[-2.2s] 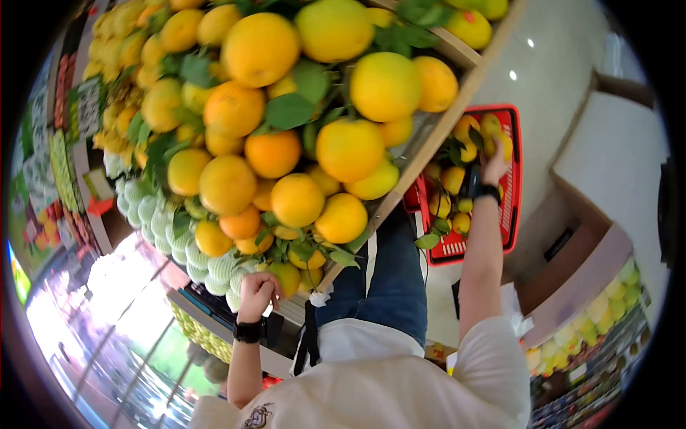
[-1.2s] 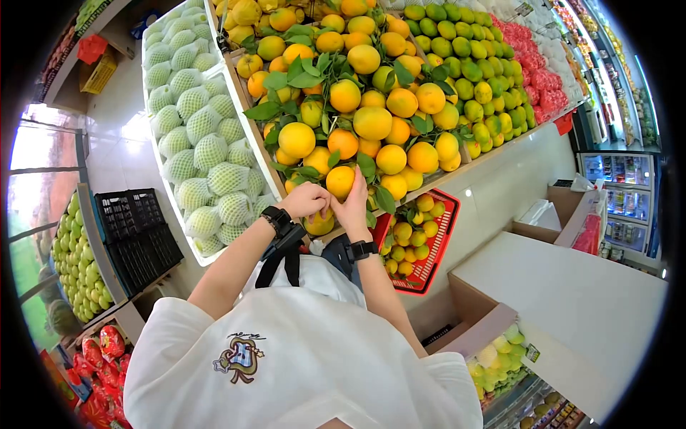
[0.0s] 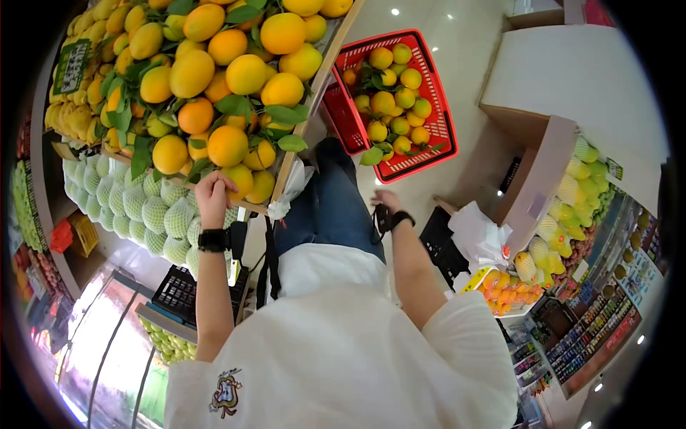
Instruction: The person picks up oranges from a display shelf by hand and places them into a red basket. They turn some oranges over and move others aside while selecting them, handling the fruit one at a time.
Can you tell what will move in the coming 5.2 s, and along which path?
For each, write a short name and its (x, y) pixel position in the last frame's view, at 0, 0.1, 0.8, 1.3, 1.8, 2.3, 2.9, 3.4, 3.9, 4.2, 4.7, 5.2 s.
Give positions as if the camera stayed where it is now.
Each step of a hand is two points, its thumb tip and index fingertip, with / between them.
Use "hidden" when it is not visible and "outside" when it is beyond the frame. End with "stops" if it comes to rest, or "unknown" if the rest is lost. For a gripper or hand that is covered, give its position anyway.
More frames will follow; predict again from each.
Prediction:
orange with leaves: (384, 151) (384, 151) (381, 152) (380, 154) (383, 154) (398, 149) (353, 59) (119, 23) (173, 33) stops
left hand: (221, 181)/(229, 187) (221, 184)/(230, 188) (222, 191)/(229, 193) (224, 191)/(232, 193) (225, 193)/(233, 193) (231, 190)/(238, 188) (228, 199)/(231, 196) (227, 204)/(229, 202) (224, 204)/(228, 199) (223, 198)/(229, 194) (225, 187)/(230, 186) (226, 186)/(229, 179)
right hand: (375, 189)/(372, 189) (390, 166)/(387, 169) (382, 144)/(393, 155) (376, 146)/(390, 158) (382, 155)/(380, 166) (402, 155)/(397, 159) (356, 81)/(349, 78) (110, 45)/(122, 34) (169, 46)/(180, 28) (288, 59)/(283, 50) (366, 124)/(362, 124) (194, 36)/(191, 32)

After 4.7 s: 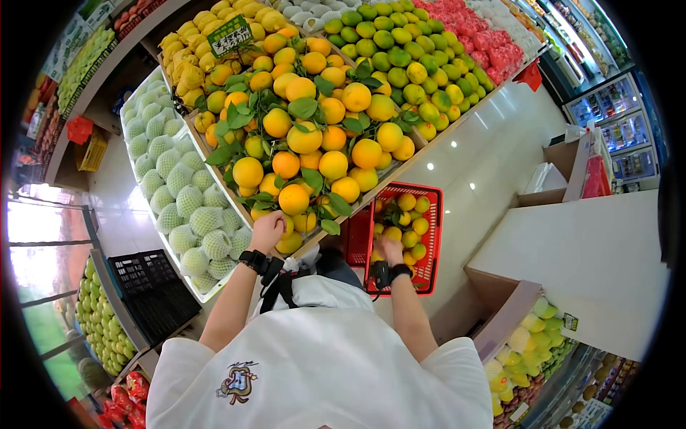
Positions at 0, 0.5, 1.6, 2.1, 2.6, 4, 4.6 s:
deep yellow orange: (407, 272) (407, 272) (407, 272) (407, 272) (408, 271) (331, 207) (324, 63)
left hand: (280, 221)/(283, 224) (280, 222)/(285, 220) (279, 225)/(287, 221) (285, 229)/(293, 227) (282, 228)/(285, 230) (277, 235)/(282, 233) (274, 232)/(280, 230)
right hand: (380, 241)/(377, 240) (328, 119)/(326, 113) (377, 155)/(376, 152) (393, 285)/(391, 286) (400, 270)/(415, 276) (346, 211)/(333, 198) (330, 50)/(327, 57)

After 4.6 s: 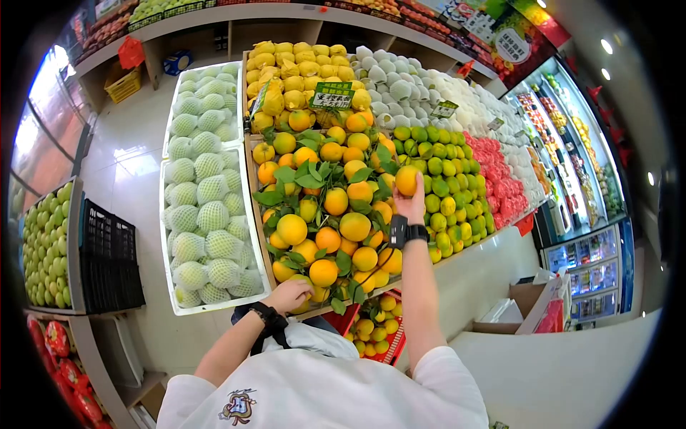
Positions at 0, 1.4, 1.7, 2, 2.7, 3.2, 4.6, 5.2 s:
yellow orange: (351, 357) (351, 357) (351, 357) (351, 357) (348, 355) (358, 355) (338, 162) (344, 170)
right hand: (420, 175)/(409, 175) (329, 380)/(324, 379) (339, 386)/(335, 385) (358, 373)/(357, 372) (343, 354)/(353, 355) (359, 352)/(363, 350) (330, 165)/(346, 149) (375, 247)/(381, 233)

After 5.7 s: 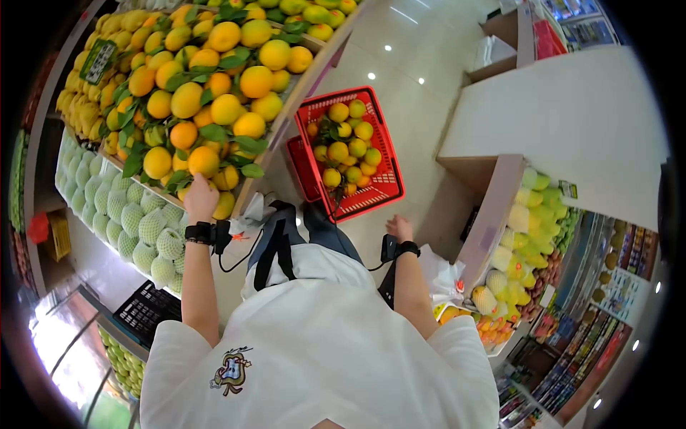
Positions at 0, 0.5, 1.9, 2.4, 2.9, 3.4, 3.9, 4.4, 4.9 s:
golden orange: (331, 178) (331, 178) (321, 199) (304, 214) (313, 225) (235, 206) (94, 183) (116, 130) (106, 136)
large orange: (338, 151) (338, 151) (338, 151) (336, 153) (348, 166) (331, 167) (207, 170) (167, 121) (80, 94)
left hand: (209, 187)/(203, 181) (215, 185)/(211, 181) (337, 192)/(323, 183) (315, 197)/(303, 197) (318, 214)/(305, 207) (228, 210)/(216, 191) (92, 190)/(81, 183) (121, 133)/(109, 122) (140, 198)/(138, 190)
right hand: (394, 214)/(392, 215) (376, 204)/(375, 204) (336, 202)/(334, 181) (331, 146)/(344, 158) (348, 162)/(351, 163) (324, 169)/(350, 160) (210, 191)/(230, 133) (178, 150)/(191, 87) (87, 99)/(71, 89)

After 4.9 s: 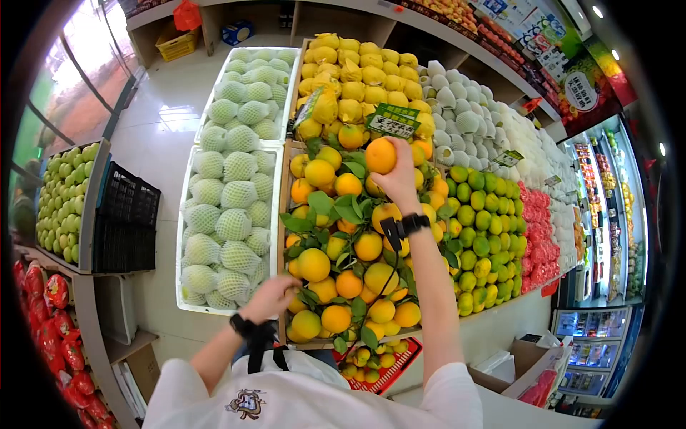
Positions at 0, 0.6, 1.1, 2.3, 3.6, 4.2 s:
large orange: (382, 156) (358, 162) stops
green orange: (373, 376) (373, 376) (373, 376) (373, 376) (357, 387) (363, 377)
left hand: (294, 293)/(298, 285) (282, 321)/(285, 313) (268, 348)/(270, 339) (337, 414)/(341, 407) (365, 363)/(373, 355) (367, 364)/(367, 352)
right hand: (375, 170)/(388, 139) (361, 179)/(361, 158) (382, 348)/(387, 335) (352, 407)/(353, 402) (364, 385)/(358, 381) (371, 375)/(364, 371)

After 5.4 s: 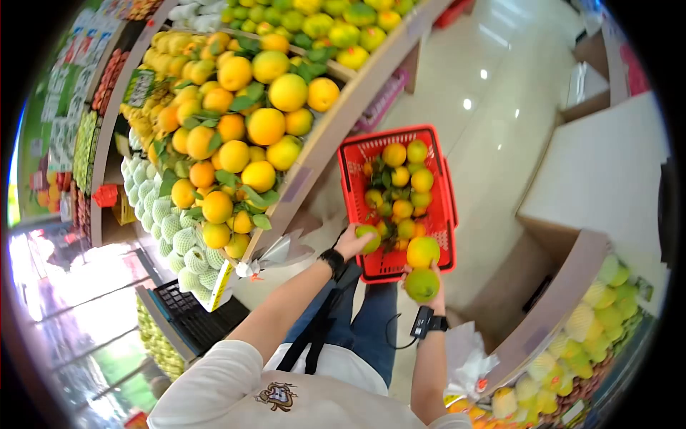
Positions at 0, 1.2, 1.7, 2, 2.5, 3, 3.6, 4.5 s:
green orange: (421, 284) (200, 256) (148, 121) (152, 88) (167, 101) (173, 108) stops
yellow-orange citrus: (423, 252) (182, 226) (134, 109) (140, 85) (156, 94) (163, 96) stops
green-yellow orange: (367, 238) (155, 285) (150, 265) (154, 256) (157, 257) (162, 254) (102, 201) (157, 89)
left hand: (373, 234)/(364, 228) (159, 273)/(173, 266) (161, 257)/(169, 253) (168, 254)/(175, 253) (172, 258)/(180, 261) (176, 254)/(183, 256) (124, 204)/(112, 200) (156, 247)/(156, 242)
right hand: (436, 261)/(413, 262) (190, 228)/(186, 238) (136, 102)/(145, 115) (141, 81)/(147, 85) (150, 100)/(166, 84) (157, 99)/(163, 85) (121, 206)/(123, 184) (166, 90)/(159, 86)

